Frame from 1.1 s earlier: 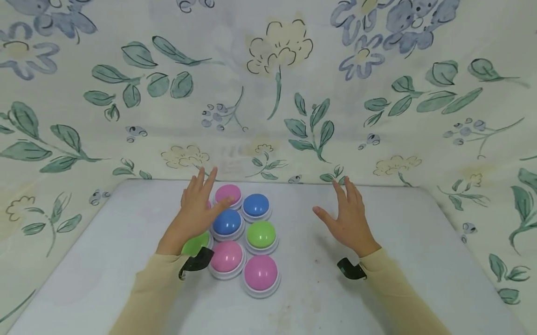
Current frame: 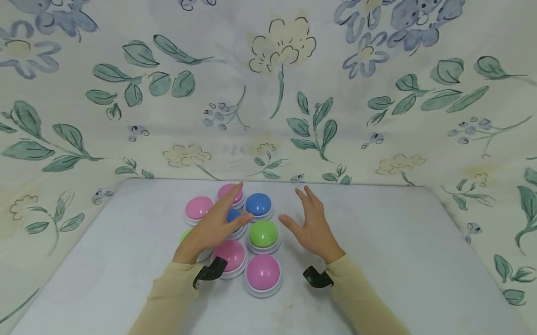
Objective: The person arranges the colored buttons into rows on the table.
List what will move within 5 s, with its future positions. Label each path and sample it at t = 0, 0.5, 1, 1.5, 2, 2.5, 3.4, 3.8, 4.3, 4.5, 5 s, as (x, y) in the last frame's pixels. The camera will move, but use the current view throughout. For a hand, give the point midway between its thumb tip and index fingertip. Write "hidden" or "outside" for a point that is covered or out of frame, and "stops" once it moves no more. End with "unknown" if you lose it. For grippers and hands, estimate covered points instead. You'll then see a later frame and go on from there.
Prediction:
green button with white base: (263, 235) (263, 235) (263, 235) (263, 235) (264, 236) (265, 235) (267, 232) (271, 226) (285, 220) (292, 219) (309, 215)
left hand: (235, 198) (240, 204) (245, 219) (247, 228) (250, 229) (249, 230) (250, 229) (253, 223) (265, 217) (272, 216) (287, 214)
right hand: (275, 201) (269, 208) (263, 217) (261, 225) (258, 232) (258, 233) (259, 230) (263, 224) (275, 219) (282, 218) (298, 215)

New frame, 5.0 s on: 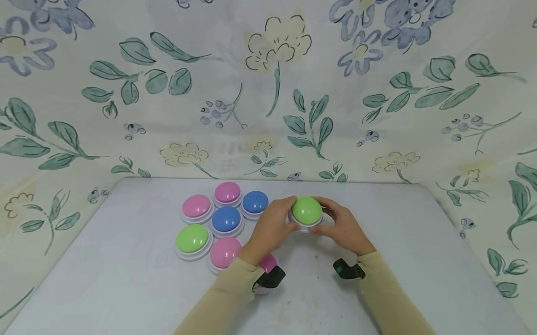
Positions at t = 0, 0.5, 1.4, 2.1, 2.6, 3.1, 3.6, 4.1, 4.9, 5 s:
green button with white base: (306, 212) (322, 208) (345, 203) (355, 202) (357, 205) stops
left hand: (284, 212) (298, 209) (320, 203) (331, 201) (333, 204) (330, 208) (330, 208) (324, 199) (297, 184) (292, 183)
right hand: (295, 212) (310, 208) (332, 203) (342, 202) (346, 206) (343, 208) (346, 208) (348, 203) (320, 194) (314, 193)

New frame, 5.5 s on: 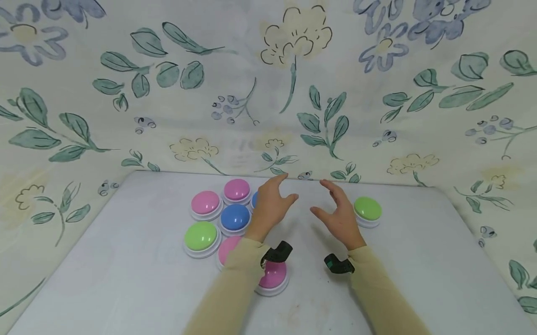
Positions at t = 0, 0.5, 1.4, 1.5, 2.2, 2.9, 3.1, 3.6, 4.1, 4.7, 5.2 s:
blue button with white base: (263, 203) (263, 203) (263, 203) (263, 203) (266, 203) (267, 202) (267, 203) (268, 198) (270, 193) (274, 191) (282, 190)
left hand: (279, 183) (259, 181) (248, 191) (247, 192) (248, 198) (249, 201) (248, 202) (251, 197) (252, 193) (256, 191) (264, 190)
right hand: (302, 194) (283, 193) (263, 196) (261, 197) (262, 201) (261, 202) (261, 202) (262, 198) (264, 194) (268, 192) (275, 190)

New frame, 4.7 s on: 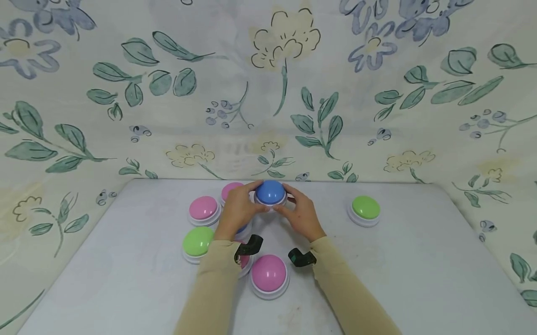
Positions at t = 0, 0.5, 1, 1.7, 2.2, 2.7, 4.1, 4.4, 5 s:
blue button with white base: (270, 194) (278, 192) (286, 194) (301, 199) (314, 200) (321, 201) (333, 208) stops
left hand: (253, 193) (260, 192) (269, 193) (283, 198) (295, 200) (303, 202) (317, 208) stops
right hand: (265, 194) (271, 192) (280, 194) (294, 200) (305, 201) (311, 202) (323, 208) stops

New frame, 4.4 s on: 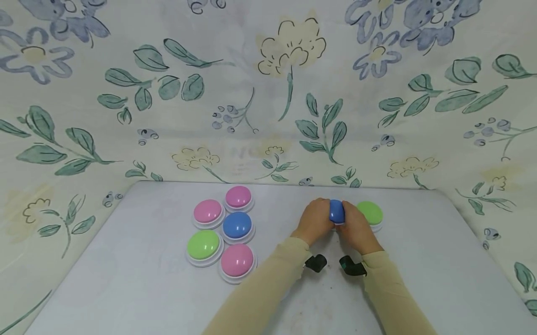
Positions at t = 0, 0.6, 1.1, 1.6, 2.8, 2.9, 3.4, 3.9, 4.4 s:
left hand: (320, 214) (318, 212) (300, 204) (262, 198) (226, 210) (226, 213) (222, 217) (221, 224) (222, 226)
right hand: (327, 212) (325, 210) (318, 208) (309, 207) (256, 211) (251, 211) (239, 215) (232, 222) (230, 223)

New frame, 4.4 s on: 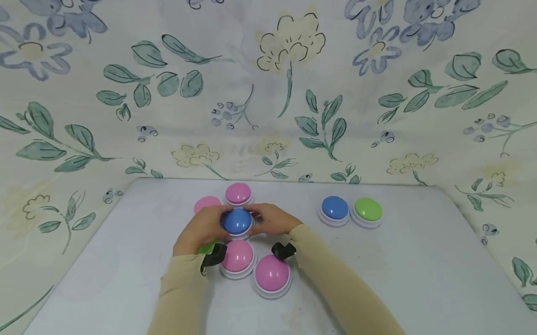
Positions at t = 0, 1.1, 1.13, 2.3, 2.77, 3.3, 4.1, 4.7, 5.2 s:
blue button with white base: (237, 222) (238, 221) (239, 221) (252, 213) (260, 212) (271, 210) (283, 208) (291, 205) (295, 203)
left hand: (222, 222) (222, 221) (222, 221) (234, 213) (242, 210) (252, 209) (264, 207) (271, 204) (275, 203)
right hand: (230, 220) (231, 219) (231, 218) (246, 212) (254, 209) (264, 209) (275, 207) (282, 204) (285, 203)

